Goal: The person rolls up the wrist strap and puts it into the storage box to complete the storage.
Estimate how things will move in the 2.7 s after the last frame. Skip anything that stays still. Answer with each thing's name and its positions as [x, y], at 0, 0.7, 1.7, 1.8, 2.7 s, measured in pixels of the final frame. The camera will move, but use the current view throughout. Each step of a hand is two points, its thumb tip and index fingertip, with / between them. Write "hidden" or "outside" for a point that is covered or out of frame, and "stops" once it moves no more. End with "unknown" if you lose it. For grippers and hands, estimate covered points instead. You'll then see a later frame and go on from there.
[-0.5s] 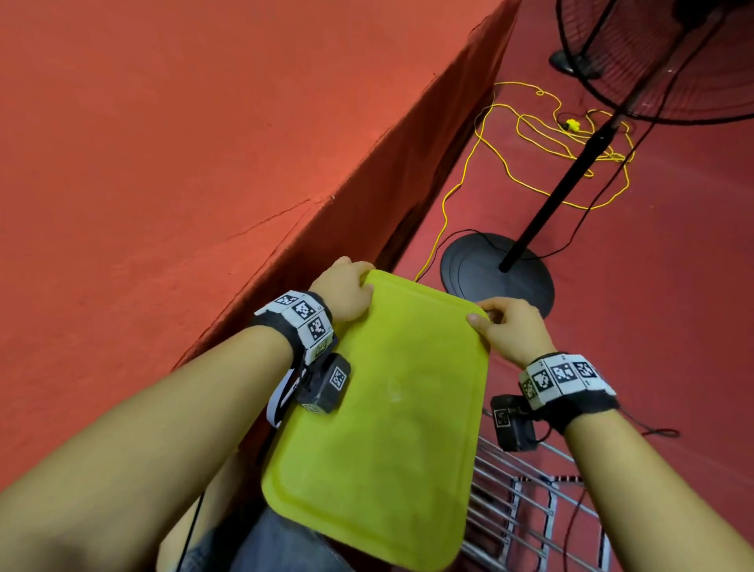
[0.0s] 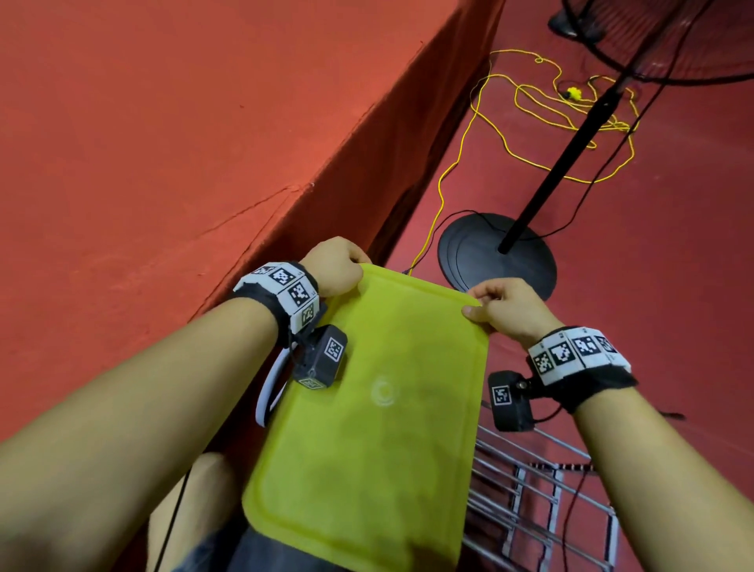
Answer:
lime-green lidded storage box: [377, 410] [375, 417] [374, 428] [372, 430] [346, 413]
left hand: [352, 270]/[373, 275] [380, 274]/[368, 278] [299, 388]/[292, 378] [281, 433]/[279, 404] [235, 410]/[234, 395]
right hand: [465, 313]/[464, 307] [452, 309]/[469, 309] [463, 411]/[465, 367] [459, 452]/[459, 381] [420, 448]/[432, 389]

